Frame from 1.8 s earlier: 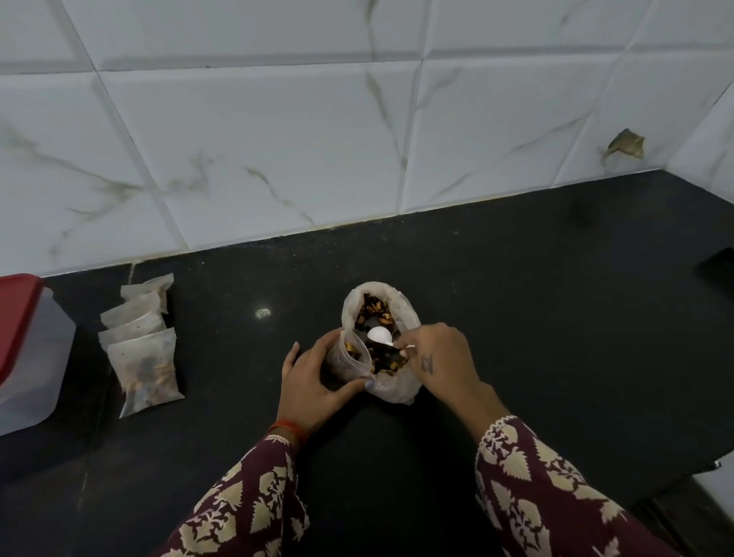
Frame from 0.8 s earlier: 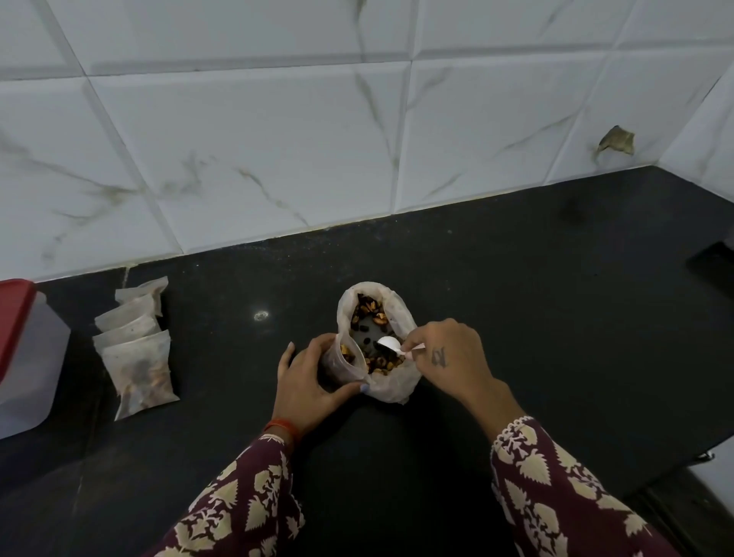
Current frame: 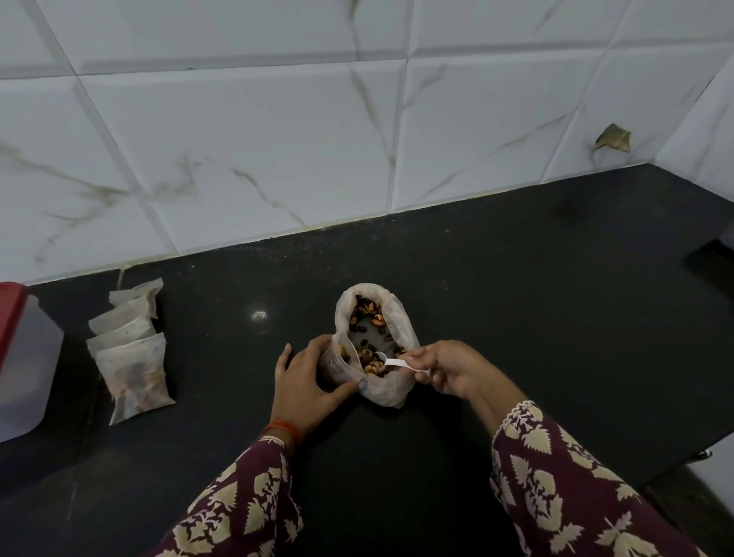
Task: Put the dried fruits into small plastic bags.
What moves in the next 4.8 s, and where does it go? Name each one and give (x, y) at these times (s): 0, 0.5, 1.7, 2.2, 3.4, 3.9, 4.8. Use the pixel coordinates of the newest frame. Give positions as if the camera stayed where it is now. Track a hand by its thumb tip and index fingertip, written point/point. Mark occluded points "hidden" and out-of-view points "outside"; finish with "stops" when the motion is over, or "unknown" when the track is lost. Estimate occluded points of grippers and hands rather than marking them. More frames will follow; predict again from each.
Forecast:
white plastic measuring spoon: (393, 363) (391, 356) (345, 353) (366, 327) (389, 346) stops
small clear plastic bag of dried fruit: (343, 362) (341, 362) (331, 363) (333, 357) (324, 331) (347, 334) (364, 348)
left hand: (365, 380)/(337, 334) (364, 380)/(338, 335) (355, 368)/(333, 336) (354, 368)/(336, 335) (311, 318)/(321, 317) (316, 314)/(324, 310) (342, 319)/(352, 320)
right hand: (406, 368)/(399, 361) (403, 366)/(398, 359) (371, 355)/(362, 354) (382, 342)/(376, 329) (349, 336)/(344, 330) (367, 313)/(364, 307) (364, 313)/(358, 312)

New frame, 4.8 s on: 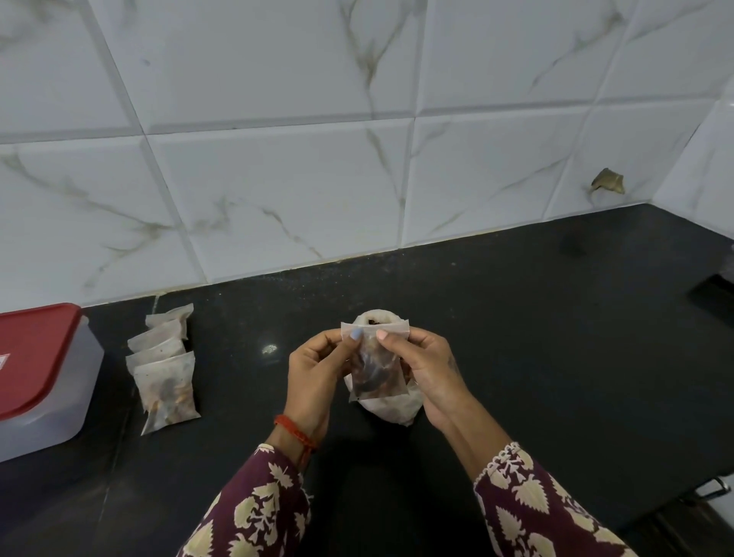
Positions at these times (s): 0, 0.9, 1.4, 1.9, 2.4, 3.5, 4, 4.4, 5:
small clear plastic bag of dried fruit: (376, 362) (385, 370) (385, 378) (384, 385) (379, 388) (360, 424) (271, 458) (176, 427) (169, 425)
left hand: (357, 335)/(366, 336) (362, 337)/(370, 340) (377, 348)/(382, 348) (373, 355)/(378, 355) (360, 358)/(371, 362) (331, 404)/(340, 401) (217, 420)/(246, 428) (105, 393)/(141, 398) (137, 413)/(131, 389)
right hand: (377, 330)/(371, 330) (381, 334)/(378, 335) (380, 342)/(378, 343) (378, 352)/(376, 353) (379, 358)/(377, 359) (389, 380)/(373, 384) (288, 402)/(281, 420) (183, 374)/(181, 401) (203, 387)/(214, 387)

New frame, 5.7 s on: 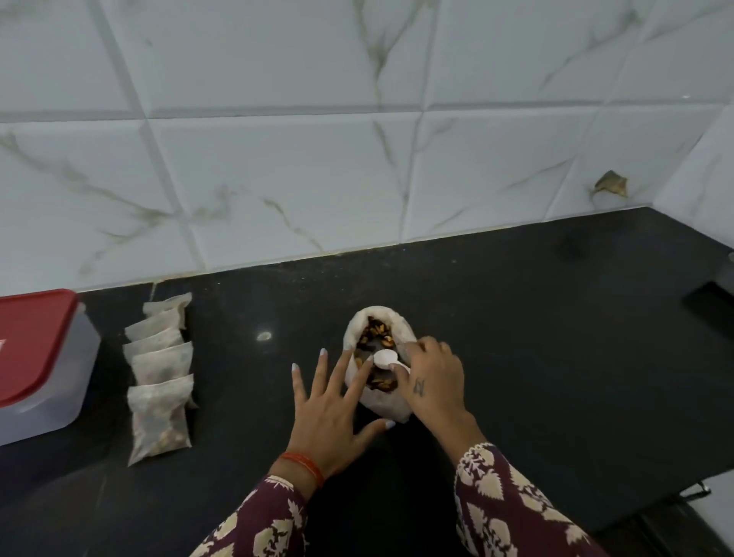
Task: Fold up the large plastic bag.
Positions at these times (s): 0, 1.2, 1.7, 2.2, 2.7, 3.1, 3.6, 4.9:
white plastic measuring spoon: (393, 363) (492, 351) stops
left hand: (391, 416)/(366, 368) (435, 361)/(404, 328) (368, 316)/(348, 295) (365, 312)/(348, 296) (356, 322)/(342, 326) (354, 334)/(328, 323) (369, 364)/(345, 359) (349, 360)/(347, 357)
right hand: (393, 358)/(402, 336) (489, 348)/(498, 339) (392, 310)/(393, 294) (380, 303)/(379, 297) (400, 309)/(396, 304) (388, 321)/(395, 312) (408, 356)/(420, 349) (418, 362)/(423, 347)

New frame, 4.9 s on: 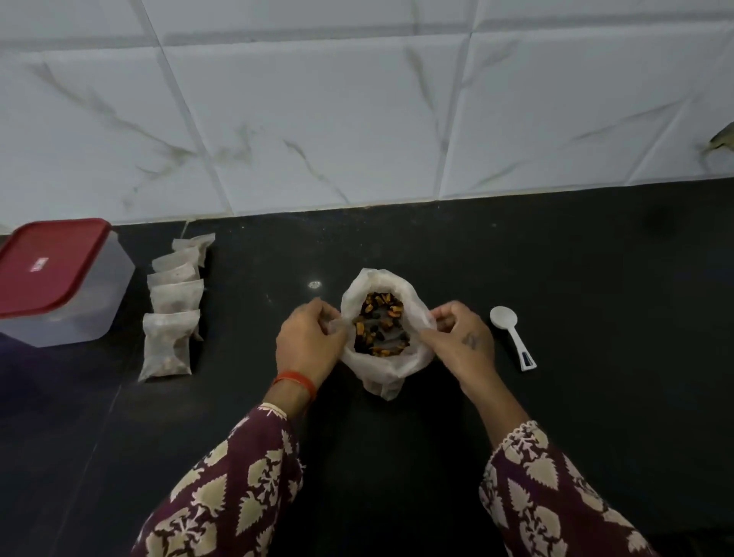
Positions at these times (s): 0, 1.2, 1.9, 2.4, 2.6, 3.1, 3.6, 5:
left hand: (341, 317)/(339, 314) (352, 278)/(355, 276) (354, 265)/(340, 246) (344, 265)/(337, 264) (339, 284)/(338, 287) (349, 325)/(344, 310) (356, 340)/(343, 325) (343, 275)/(347, 274)
right hand: (415, 329)/(426, 314) (396, 279)/(395, 287) (398, 264)/(396, 253) (416, 261)/(411, 255) (409, 280)/(412, 278) (415, 313)/(421, 303) (409, 342)/(418, 333) (404, 277)/(400, 275)

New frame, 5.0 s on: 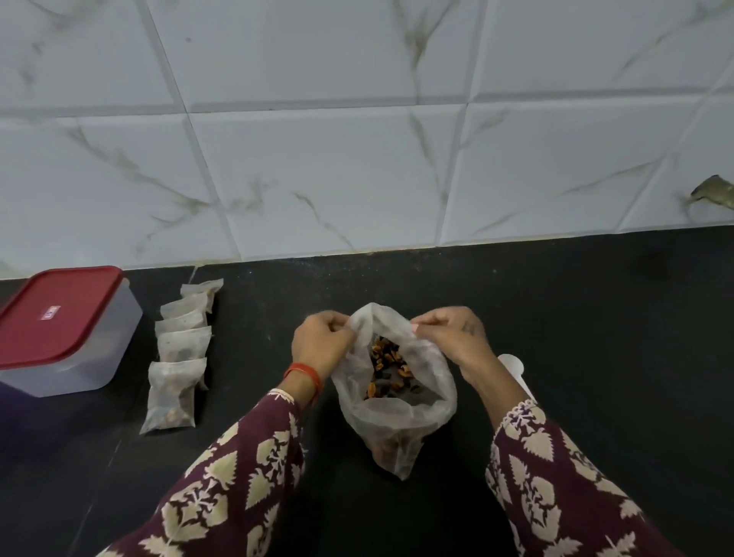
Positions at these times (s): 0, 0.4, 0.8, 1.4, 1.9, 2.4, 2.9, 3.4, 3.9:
large translucent plastic bag of dried fruit: (393, 386) (393, 382) (392, 380) (388, 368) (391, 371) (390, 370) (387, 371) (388, 371) (396, 373)
left hand: (351, 324)/(355, 323) (357, 314)/(364, 304) (368, 306)/(369, 291) (359, 286)/(368, 281) (340, 300)/(346, 299) (344, 340)/(338, 328) (345, 372)/(337, 355) (346, 381)/(336, 358) (363, 369)/(354, 355)
right hand: (412, 326)/(408, 324) (403, 314)/(409, 321) (394, 299)/(392, 304) (394, 293)/(391, 276) (405, 306)/(412, 300) (422, 329)/(434, 322) (422, 364)/(431, 354) (425, 378)/(437, 369) (431, 398)/(430, 377)

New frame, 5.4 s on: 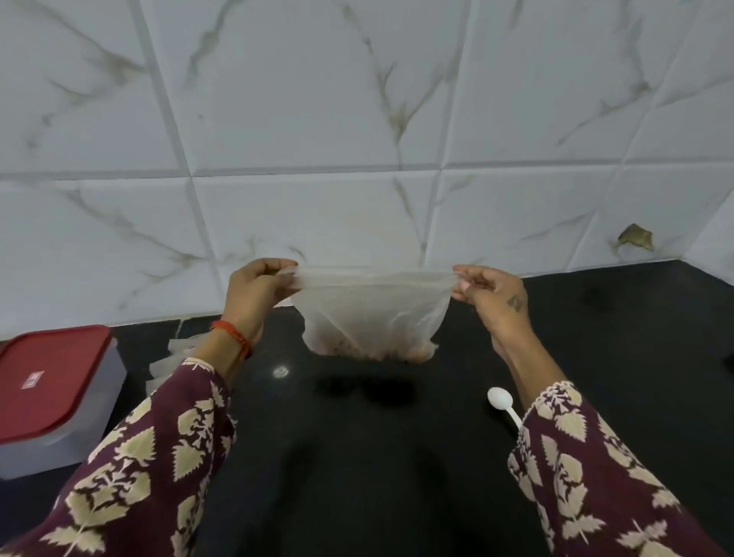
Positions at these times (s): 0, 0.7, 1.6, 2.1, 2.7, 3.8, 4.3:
large translucent plastic bag of dried fruit: (372, 314) (364, 412) (368, 418) (367, 418) (365, 431) (361, 441) (359, 442)
left hand: (290, 280)/(295, 268) (300, 449)/(294, 463) (352, 457)/(357, 458) (366, 468)/(368, 450) (362, 471)/(362, 464) (350, 467)/(355, 466) (343, 467)/(349, 463)
right hand: (460, 289)/(453, 270) (439, 427)/(446, 447) (377, 441)/(387, 455) (379, 446)/(384, 462) (370, 455)/(373, 462) (372, 466)/(368, 453) (377, 453)/(372, 462)

